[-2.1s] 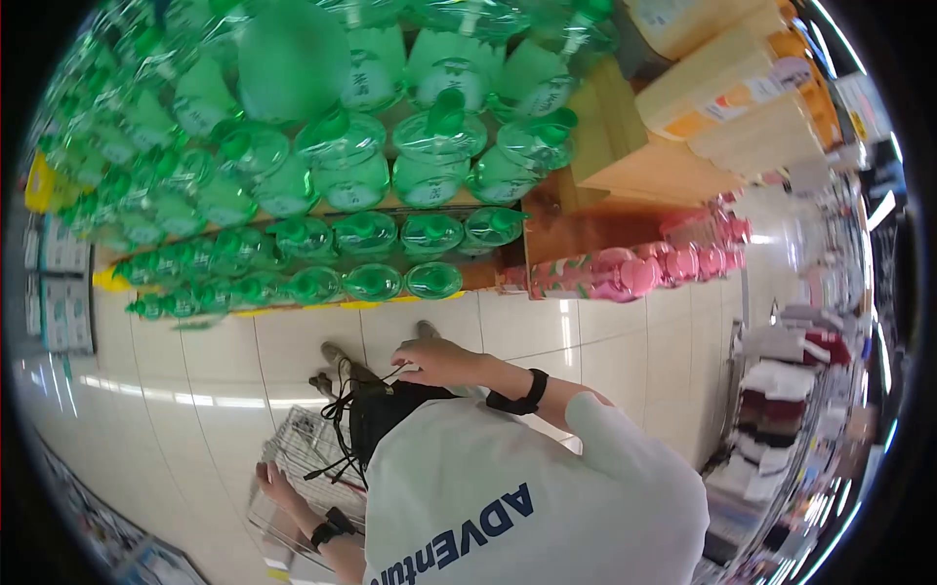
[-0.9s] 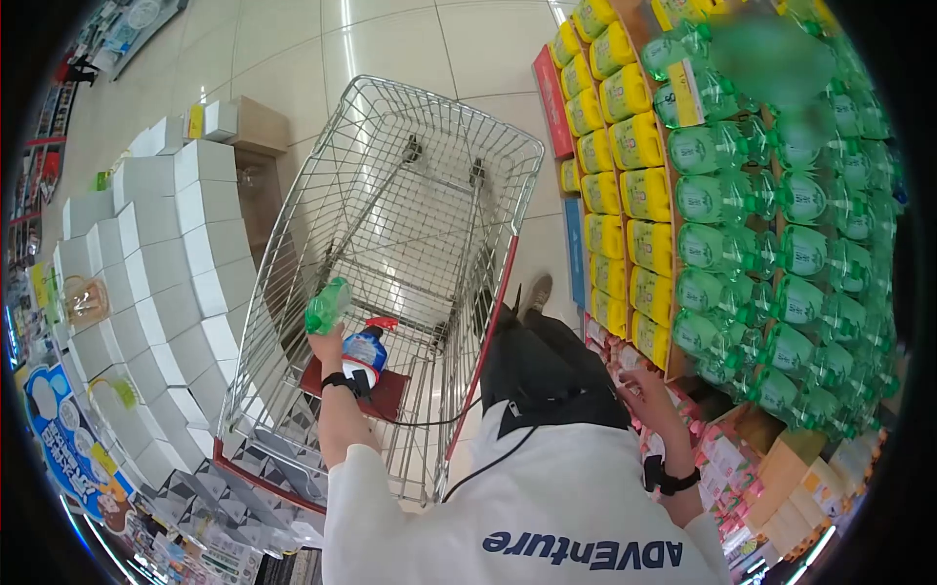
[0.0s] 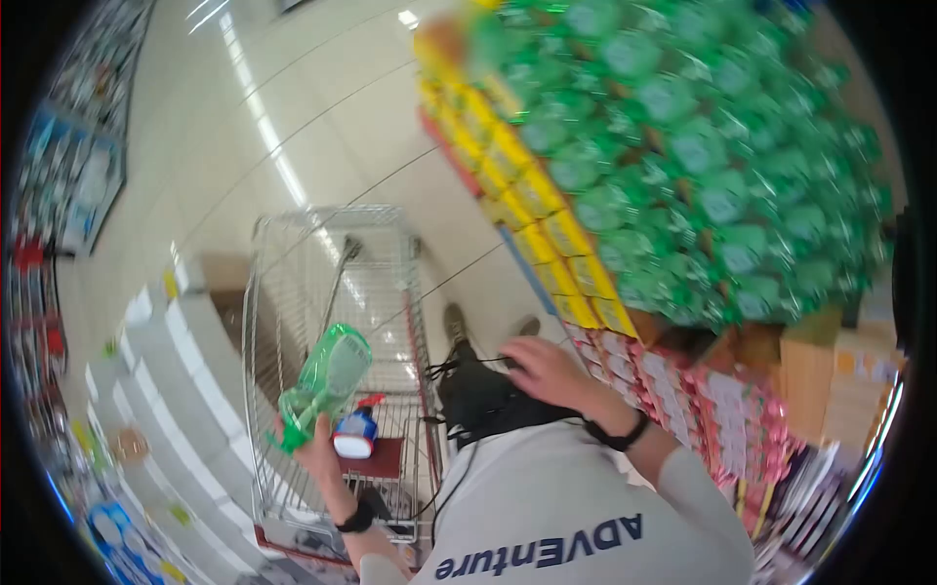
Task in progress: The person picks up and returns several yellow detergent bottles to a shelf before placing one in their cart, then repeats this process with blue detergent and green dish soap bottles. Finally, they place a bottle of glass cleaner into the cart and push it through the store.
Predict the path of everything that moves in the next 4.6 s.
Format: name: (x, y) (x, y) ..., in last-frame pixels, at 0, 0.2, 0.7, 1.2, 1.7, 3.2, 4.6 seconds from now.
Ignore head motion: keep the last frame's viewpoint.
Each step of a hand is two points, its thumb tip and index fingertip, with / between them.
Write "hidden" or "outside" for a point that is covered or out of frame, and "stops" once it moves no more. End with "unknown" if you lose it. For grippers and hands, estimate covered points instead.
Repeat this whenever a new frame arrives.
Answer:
wire shopping cart with red handle: (337, 366) (337, 366) (337, 366) (337, 366) (337, 366) (337, 366) (369, 428)
green dish soap pump bottle: (325, 380) (500, 351) (696, 360) (685, 339) (694, 332) hidden hidden
left hand: (322, 417)/(282, 411) (439, 391)/(394, 348) (673, 384)/(682, 340) (675, 354)/(666, 319) (693, 357)/(681, 329) (436, 364)/(424, 339) (352, 543)/(355, 539)
right hand: (513, 374)/(505, 349) (513, 387)/(505, 359) (646, 373)/(674, 342) (660, 351)/(677, 334) (645, 340)/(668, 337) (560, 345)/(564, 330) (457, 582)/(445, 563)

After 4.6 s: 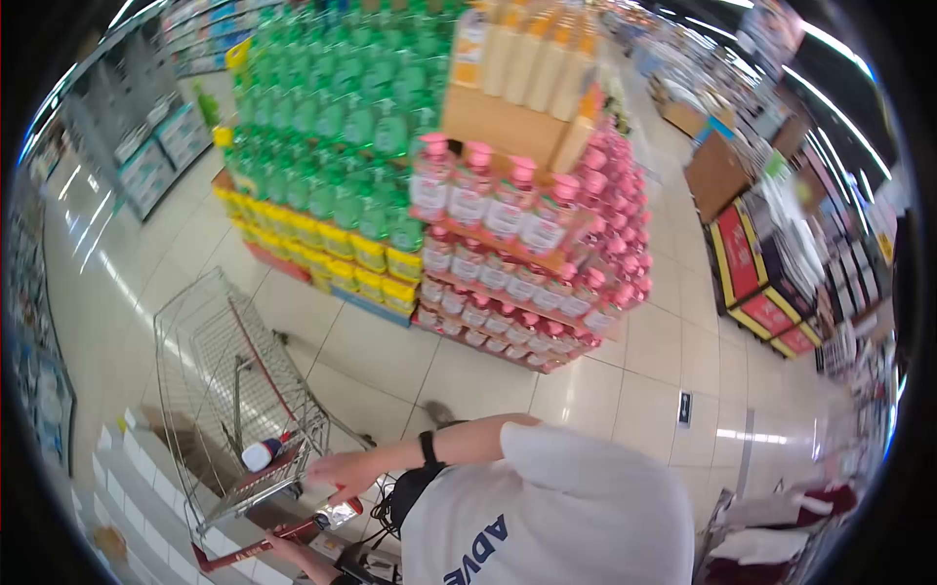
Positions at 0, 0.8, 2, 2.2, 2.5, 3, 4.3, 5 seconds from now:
wire shopping cart with red handle: (242, 409) (311, 440) (425, 475) (447, 469) (480, 467) (503, 469) (518, 435) (514, 433)
blue glass cleaner spray bottle with red nozzle: (263, 453) (391, 492) (543, 529) (566, 503) (604, 489) (637, 496) (610, 438) (616, 441)
left hand: (265, 530)/(270, 529) (366, 555)/(339, 567) (490, 580)/(483, 579) (514, 573)/(509, 571) (550, 554)/(544, 554) (593, 533)/(579, 535) (578, 528)/(573, 539) (585, 533)/(582, 531)
right hand: (337, 507)/(308, 480) (459, 478)/(440, 466) (584, 458)/(580, 437) (600, 443)/(596, 423) (621, 418)/(616, 402) (632, 396)/(627, 381) stops

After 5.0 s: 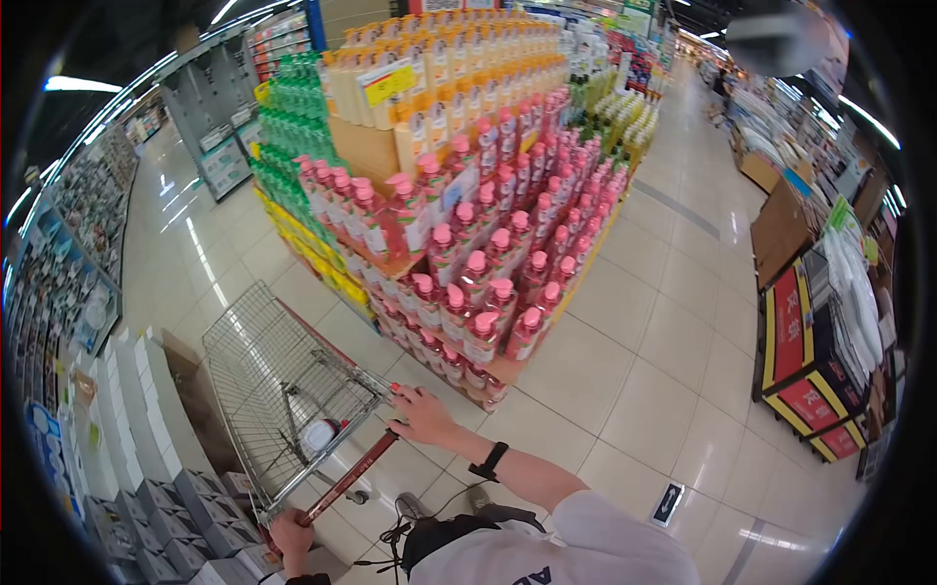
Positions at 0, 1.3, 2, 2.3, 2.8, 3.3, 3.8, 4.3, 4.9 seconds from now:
wire shopping cart with red handle: (293, 395) (235, 387) (256, 434) (280, 471) (352, 535) outside outside outside outside
blue glass cleaner spray bottle with red nozzle: (319, 434) (263, 438) (288, 484) (320, 515) (386, 570) outside outside outside outside
left hand: (305, 522)/(304, 519) (282, 504)/(279, 498) (308, 549)/(299, 543) (342, 581)/(334, 573) outside outside outside unknown
right hand: (393, 424)/(397, 402) (351, 410)/(364, 389) (385, 462)/(396, 440) (425, 484)/(435, 464) (499, 547)/(511, 524) outside outside outside unknown

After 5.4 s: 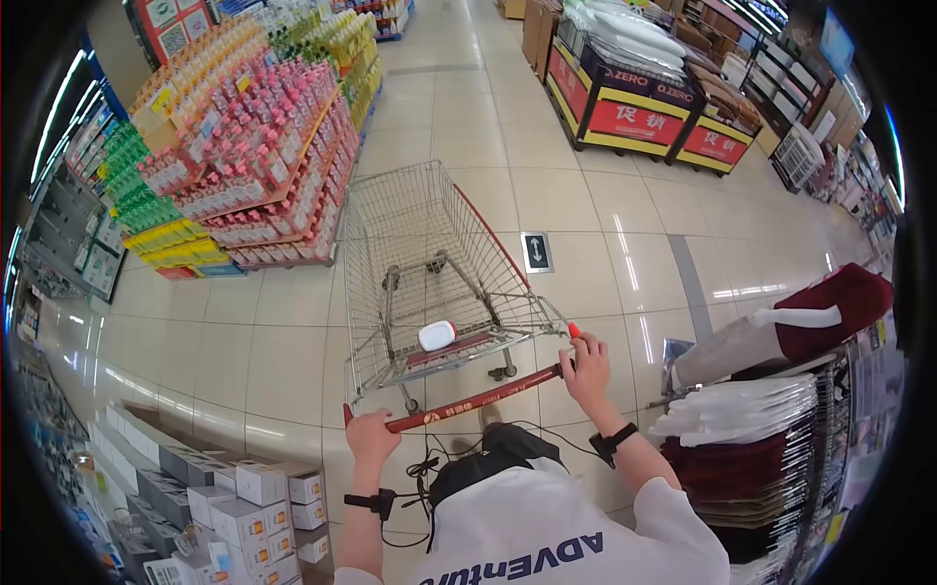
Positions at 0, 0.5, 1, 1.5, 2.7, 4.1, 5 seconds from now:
wire shopping cart with red handle: (427, 278) (454, 248) (501, 212) (508, 192) (506, 117) (481, 45) (458, 25)
blue glass cleaner spray bottle with red nozzle: (436, 335) (456, 291) (502, 242) (476, 264) (498, 148) (477, 64) (454, 38)
left hand: (393, 429)/(390, 416) (400, 393)/(398, 375) (465, 266)/(458, 248) (475, 276)/(465, 261) (473, 169)/(462, 162) (456, 89)/(452, 91) (449, 50)/(447, 53)
right hand: (566, 352)/(575, 342) (570, 330)/(580, 320) (573, 312)/(585, 299) (579, 277)/(590, 268) (584, 185)/(592, 181) (540, 69)/(544, 68) (513, 38)/(517, 36)

